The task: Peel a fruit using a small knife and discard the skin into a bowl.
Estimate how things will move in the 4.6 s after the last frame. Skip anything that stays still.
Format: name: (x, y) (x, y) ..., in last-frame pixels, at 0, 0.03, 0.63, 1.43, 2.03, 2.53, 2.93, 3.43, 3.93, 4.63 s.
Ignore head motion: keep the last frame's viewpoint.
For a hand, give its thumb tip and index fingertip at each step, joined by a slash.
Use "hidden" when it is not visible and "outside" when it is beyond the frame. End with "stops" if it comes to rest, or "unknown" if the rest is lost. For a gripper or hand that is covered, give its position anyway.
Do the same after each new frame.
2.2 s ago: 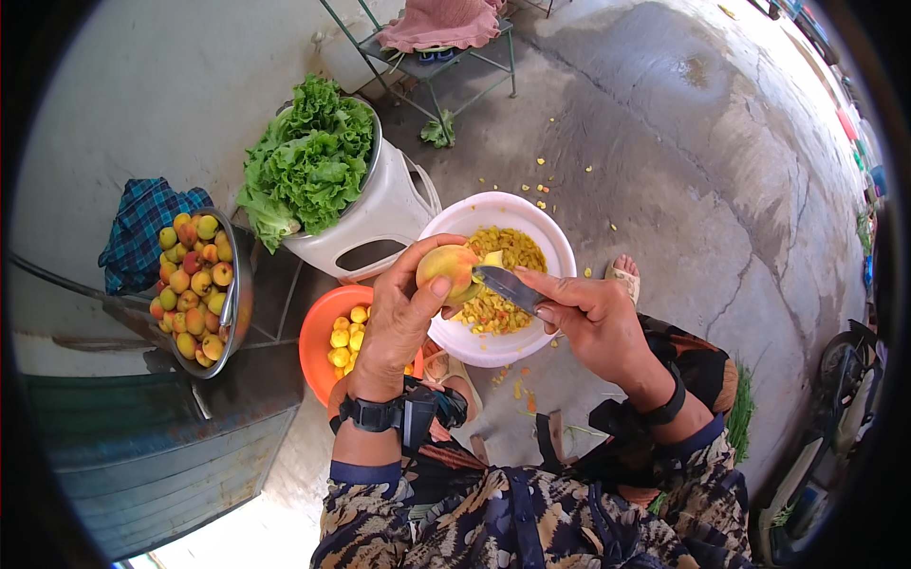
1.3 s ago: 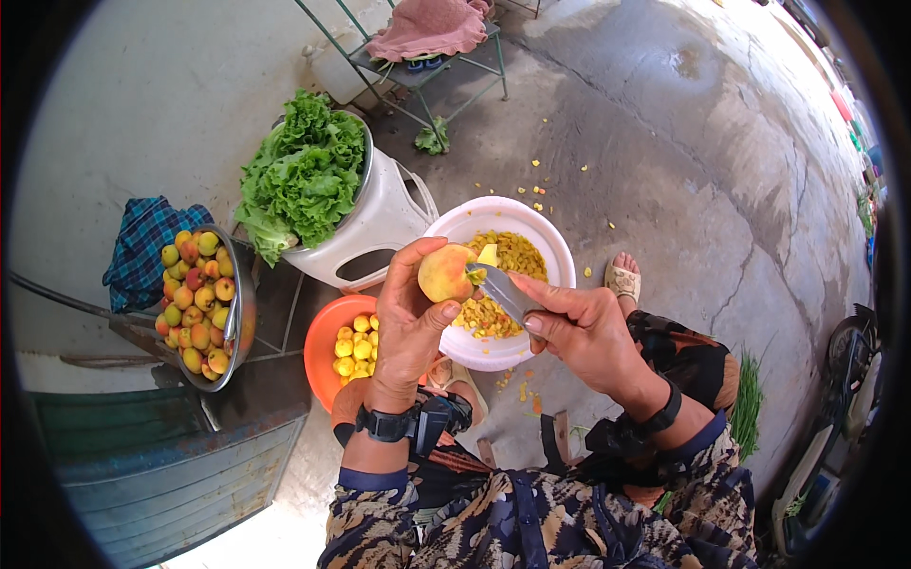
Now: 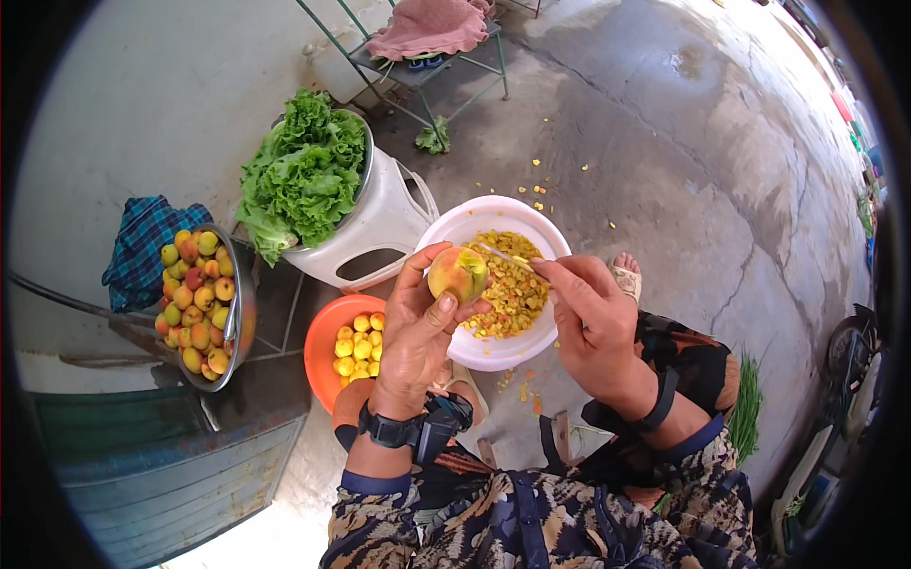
yellow peach: (457, 275) (457, 276) (485, 298) (484, 290) (477, 284) (485, 292) (484, 303) stops
small steel knife: (518, 262) (510, 280) (491, 296) (537, 262) (476, 312) (485, 301) (482, 322) stops
left hand: (453, 287)/(446, 239) (456, 289)/(446, 240) (496, 313)/(475, 266) (483, 315)/(466, 250) (465, 304)/(461, 258) (471, 301)/(473, 265) (468, 316)/(482, 274) (476, 320)/(485, 273) (469, 320)/(480, 273) (488, 332)/(488, 268)
right hand: (556, 288)/(549, 245) (552, 295)/(542, 252) (533, 323)/(525, 271) (564, 290)/(555, 264) (535, 333)/(509, 285) (538, 325)/(516, 277) (544, 336)/(519, 291) stops

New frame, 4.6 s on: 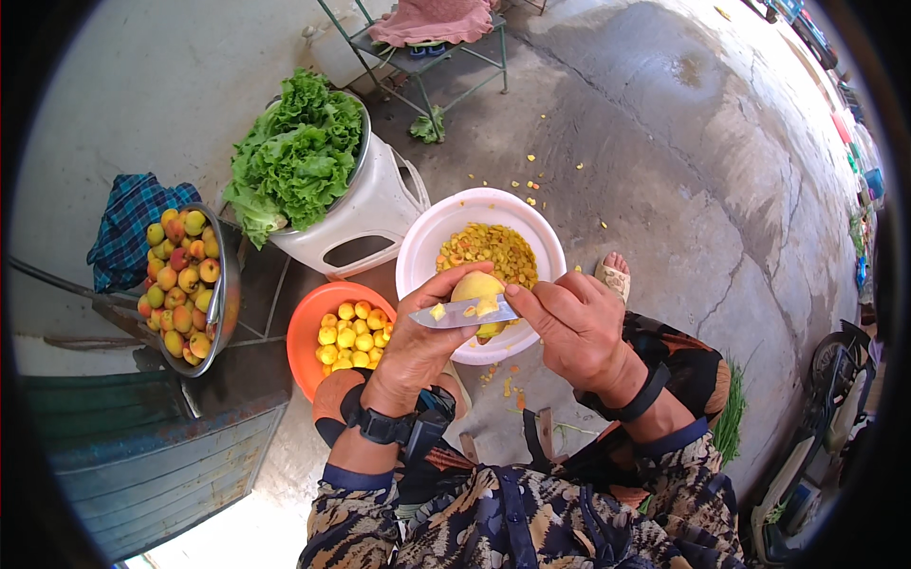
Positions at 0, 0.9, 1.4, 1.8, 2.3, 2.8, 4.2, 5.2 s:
yellow peach: (478, 296) (486, 321) (482, 303) (482, 305) (486, 327) (484, 309) (468, 282) (479, 290)
small steel knife: (480, 310) (497, 283) (473, 328) (479, 317) (506, 277) (477, 324) (494, 272) (488, 294)
left hand: (480, 323)/(482, 258) (485, 338)/(480, 270) (488, 331)/(476, 270) (489, 331)/(477, 277) (486, 351)/(484, 288) (489, 342)/(480, 283) (437, 272)/(463, 249) (443, 288)/(473, 263)
right hand: (537, 324)/(515, 281) (544, 316)/(525, 271) (534, 338)/(509, 295) (537, 333)/(513, 289) (553, 298)/(535, 266) (538, 336)/(511, 294) (540, 293)/(527, 260) (541, 308)/(524, 266)

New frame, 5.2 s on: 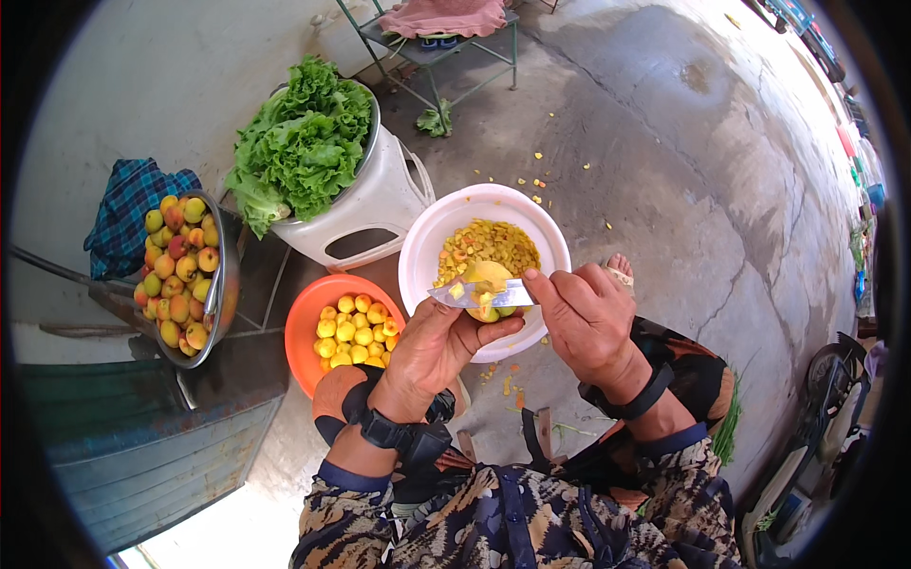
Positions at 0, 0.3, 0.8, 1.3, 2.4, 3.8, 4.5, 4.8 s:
yellow peach: (488, 289) (489, 299) (493, 292) (490, 303) (496, 308) (486, 286) (491, 312) (492, 303)
small steel knife: (498, 293) (505, 291) (496, 306) (489, 322) (496, 319) (485, 323) (514, 278) (486, 334)
left hand: (453, 286)/(483, 260) (452, 287)/(489, 261) (467, 295)/(491, 259) (472, 314)/(488, 268) (487, 333)/(485, 273) (444, 288)/(465, 266) (442, 287)/(490, 268) (449, 286)/(493, 274)
right hand: (551, 308)/(537, 265) (556, 302)/(543, 264) (550, 323)/(532, 276) (548, 329)/(529, 291) (552, 327)/(533, 286) (542, 331)/(525, 291) (559, 309)/(547, 264) (552, 339)/(528, 297)

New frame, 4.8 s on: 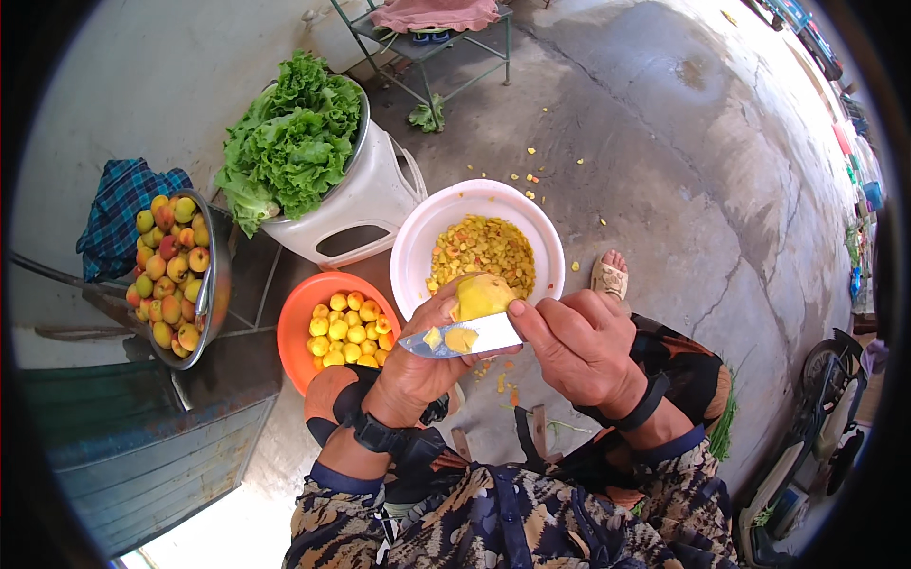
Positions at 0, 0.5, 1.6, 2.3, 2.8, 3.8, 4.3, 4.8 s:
yellow peach: (484, 302) (478, 302) (489, 327) (487, 322) (482, 304) (489, 305) (490, 308) (481, 303)
small steel knife: (478, 334) (490, 322) (514, 277) (519, 279) (478, 333) (480, 337) (484, 339) (527, 265)
left hand: (440, 285)/(485, 272) (438, 291)/(480, 270) (471, 333)/(487, 274) (470, 341)/(493, 278) (461, 324)/(480, 269) (482, 329)/(493, 268) (488, 348)/(489, 274) (464, 321)/(472, 258)
right hand: (546, 339)/(521, 297) (554, 330)/(533, 286) (561, 305)/(550, 265) (566, 294)/(557, 261) (545, 339)/(523, 297) (546, 334)/(521, 302) (548, 325)/(528, 301) (574, 278)/(565, 254)

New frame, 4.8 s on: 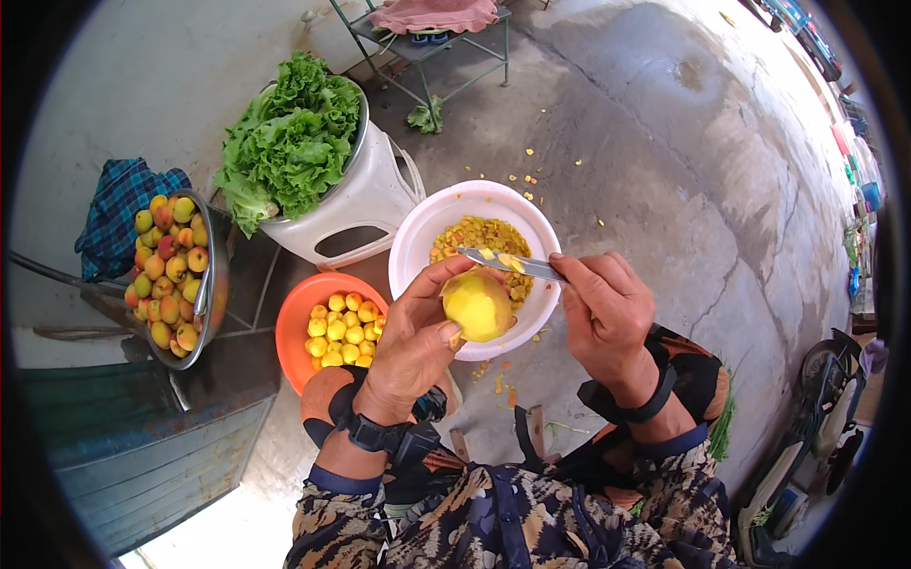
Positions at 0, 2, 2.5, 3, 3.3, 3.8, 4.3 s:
small steel knife: (522, 266) (476, 324) (482, 319) (507, 299) (475, 343) stops
left hand: (459, 322)/(468, 260) (443, 296)/(471, 267) (457, 311)/(478, 269) (464, 325)/(484, 269) (447, 317)/(480, 272) (445, 321)/(483, 269) (461, 338)/(481, 271)
right hand: (569, 279)/(559, 254) (539, 337)/(516, 292) (542, 329)/(524, 287) (554, 306)/(543, 272) (538, 337)/(517, 300) (542, 342)/(517, 303) (546, 333)/(527, 301)

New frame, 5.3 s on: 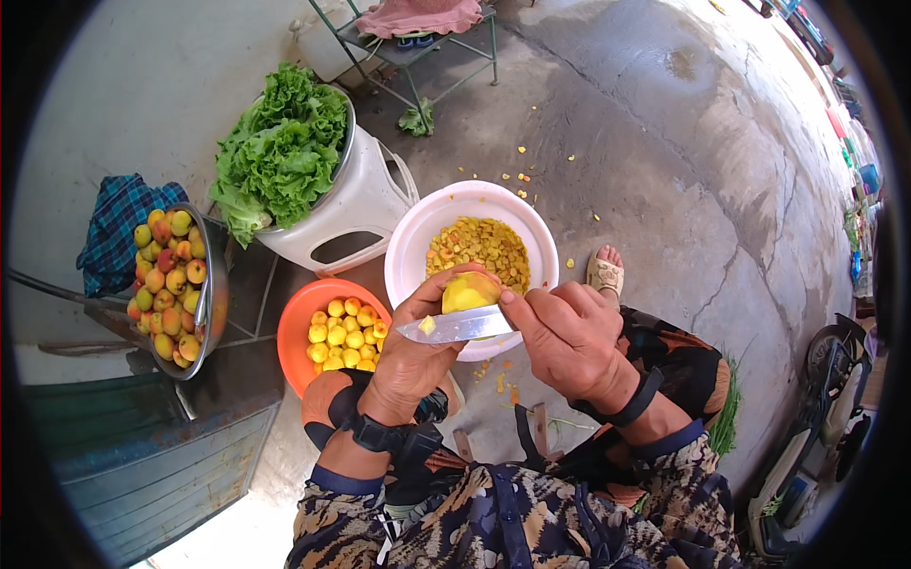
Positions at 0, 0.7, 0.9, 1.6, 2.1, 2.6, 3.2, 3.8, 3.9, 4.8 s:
yellow peach: (471, 296) (470, 315) (470, 318) (466, 289) (474, 290) (467, 304) (472, 295) (467, 296) (469, 298) (463, 285)
small steel knife: (473, 324) (483, 321) (487, 307) (467, 332) (471, 316) (501, 261) (470, 316) (470, 319) (468, 319) (461, 320)
left hand: (456, 320)/(471, 260) (450, 341)/(469, 273) (457, 339)/(465, 274) (427, 294)/(455, 264) (436, 296)/(471, 270) (429, 291)/(465, 265) (442, 306)/(461, 269) (445, 315)/(458, 267) (454, 320)/(464, 269) (422, 292)/(463, 254)
right hand: (533, 332)/(513, 290) (541, 318)/(521, 283) (540, 317)/(520, 278) (530, 333)/(508, 293) (532, 332)/(508, 285) (542, 298)/(527, 256) (530, 328)/(508, 281) (534, 326)/(513, 280) (534, 334)/(507, 284) (523, 330)/(501, 285)

